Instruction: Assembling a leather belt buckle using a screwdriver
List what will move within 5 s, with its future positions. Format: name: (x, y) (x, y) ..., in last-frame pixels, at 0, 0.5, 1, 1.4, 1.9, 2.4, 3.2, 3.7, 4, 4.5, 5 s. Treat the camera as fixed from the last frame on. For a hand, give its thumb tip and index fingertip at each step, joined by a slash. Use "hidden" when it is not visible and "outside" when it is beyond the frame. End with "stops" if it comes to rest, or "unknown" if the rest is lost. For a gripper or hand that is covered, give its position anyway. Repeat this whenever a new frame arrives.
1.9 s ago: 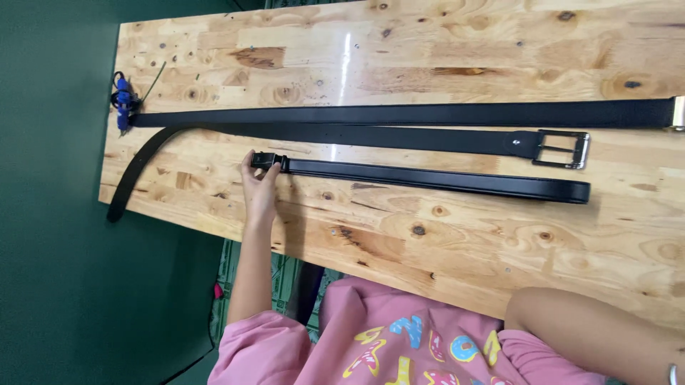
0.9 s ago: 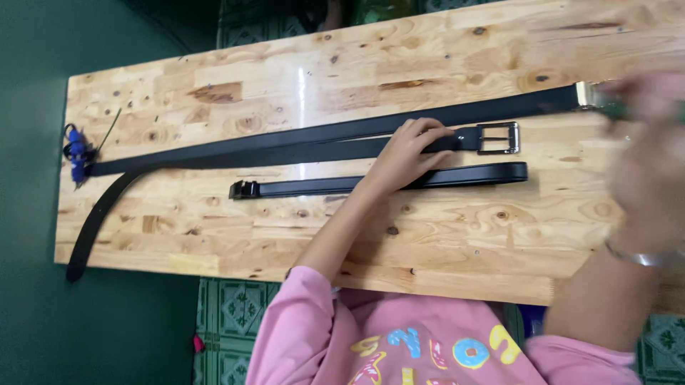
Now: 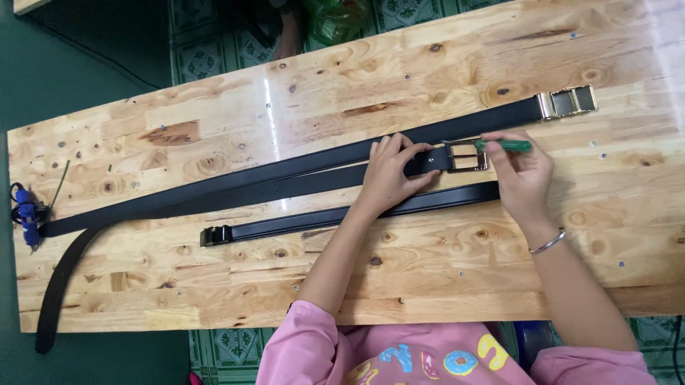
green-handled screwdriver: (499, 144) (512, 147) (512, 145) (510, 146) (513, 144) (516, 143) (516, 143) (519, 140) (519, 140) (464, 165) (462, 166)
right hand: (486, 142)/(483, 141) (514, 141)/(504, 149) (514, 139)/(505, 147) (513, 138)/(502, 146) (516, 135)/(506, 146) (521, 133)/(508, 144) (520, 133)/(508, 144) (525, 130)/(512, 142) (525, 132)/(513, 141) (464, 164)/(461, 159) (459, 165)/(460, 161)

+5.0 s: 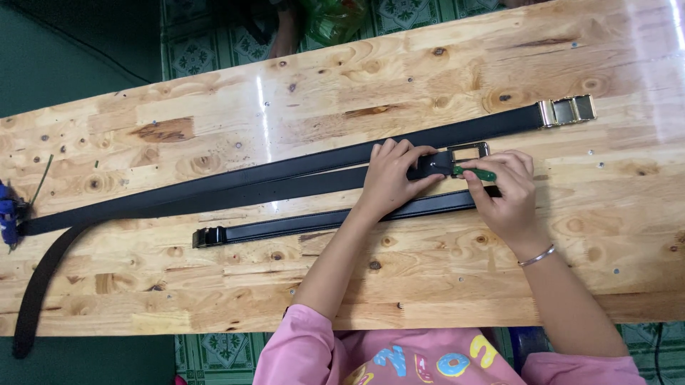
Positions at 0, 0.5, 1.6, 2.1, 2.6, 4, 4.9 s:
green-handled screwdriver: (469, 171) (466, 175) (528, 142) (583, 121) (604, 122) (602, 121) (485, 166)
left hand: (441, 178)/(434, 151) (440, 179)/(434, 151) (446, 179)/(430, 155) (449, 180)/(437, 163) (451, 180)/(438, 165) (447, 177)/(438, 164) (447, 177)/(435, 154)
right hand: (466, 170)/(466, 166) (460, 172)/(464, 169) (544, 138)/(529, 140) (600, 116)/(585, 112) (601, 120)/(603, 114) (602, 118)/(601, 114) (482, 166)/(478, 159)

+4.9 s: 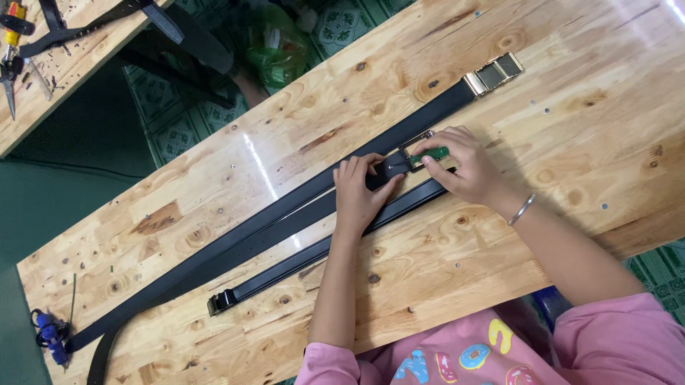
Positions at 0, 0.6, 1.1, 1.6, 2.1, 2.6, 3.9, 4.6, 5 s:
right hand: (420, 159)/(416, 153) (416, 160)/(415, 156) (410, 171)/(417, 165) (414, 165)/(420, 164) (416, 164)/(420, 163) (417, 164)/(419, 163) (412, 170)/(421, 165) stops

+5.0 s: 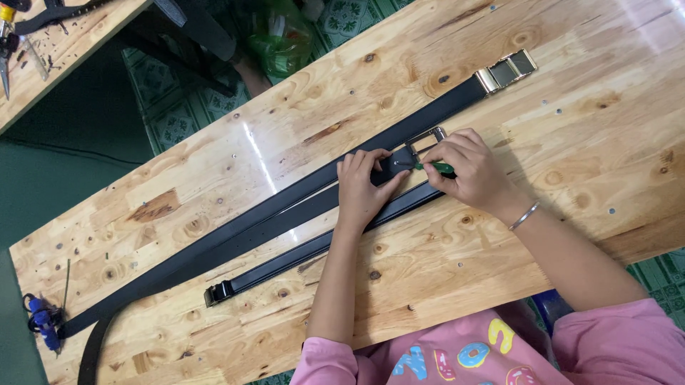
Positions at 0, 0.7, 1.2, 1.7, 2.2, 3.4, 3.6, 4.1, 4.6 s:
green-handled screwdriver: (429, 167) (429, 167) (430, 165) (463, 130) (552, 65) (424, 162) (423, 163) (416, 170) (412, 159)
left hand: (406, 173)/(388, 155) (406, 173)/(388, 156) (406, 173)/(389, 156) (410, 176)/(388, 151) (416, 192)/(421, 193) (418, 227)/(398, 181) stops
right hand: (423, 167)/(426, 164) (423, 167)/(426, 164) (424, 164)/(428, 161) (463, 127)/(460, 125) (566, 53)/(555, 57) (420, 161)/(416, 159) (418, 161)/(415, 160) (409, 170)/(410, 165) (406, 164)/(404, 146)

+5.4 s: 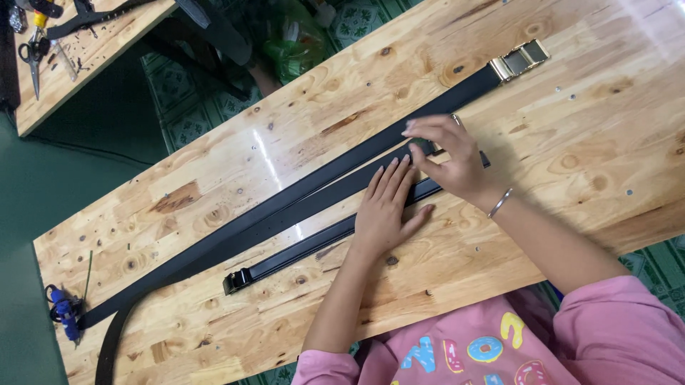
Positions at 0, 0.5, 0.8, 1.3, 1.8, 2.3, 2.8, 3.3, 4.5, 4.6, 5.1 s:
green-handled screwdriver: (422, 142) (424, 132) (425, 132) (427, 128) (427, 129) (426, 131) (434, 127) (459, 105) stops
left hand: (434, 208)/(417, 168) (434, 207)/(417, 167) (435, 208)/(417, 169) (434, 207)/(417, 168) (434, 207)/(417, 168) (434, 207)/(417, 168) (412, 158)/(409, 140) (414, 153)/(414, 145) (413, 152)/(410, 148) (413, 152)/(410, 149) (420, 152)/(401, 151)
right hand: (411, 144)/(406, 131) (418, 132)/(420, 118) (422, 129)/(419, 115) (430, 125)/(426, 110) (423, 127)/(423, 113) (423, 130)/(426, 110) (429, 130)/(428, 101) (456, 100)/(469, 72) (461, 95)/(475, 70) stops

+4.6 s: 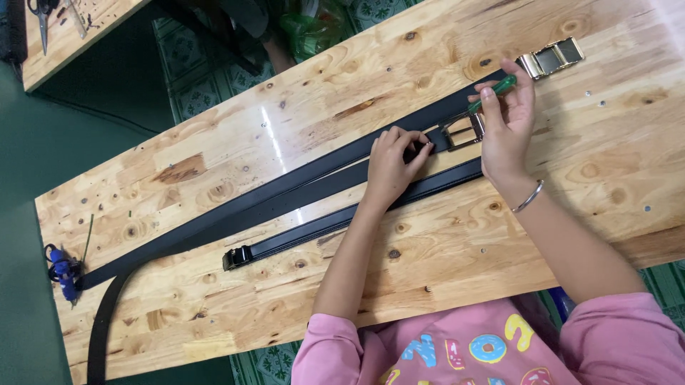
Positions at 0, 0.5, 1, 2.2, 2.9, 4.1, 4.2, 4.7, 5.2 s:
left hand: (428, 146)/(425, 142) (435, 146)/(416, 144) (429, 145)/(424, 141) (438, 144)/(423, 137) (431, 144)/(425, 142) (431, 143)/(423, 136) (433, 144)/(422, 139) (416, 135)/(414, 133) (393, 126)/(388, 128)

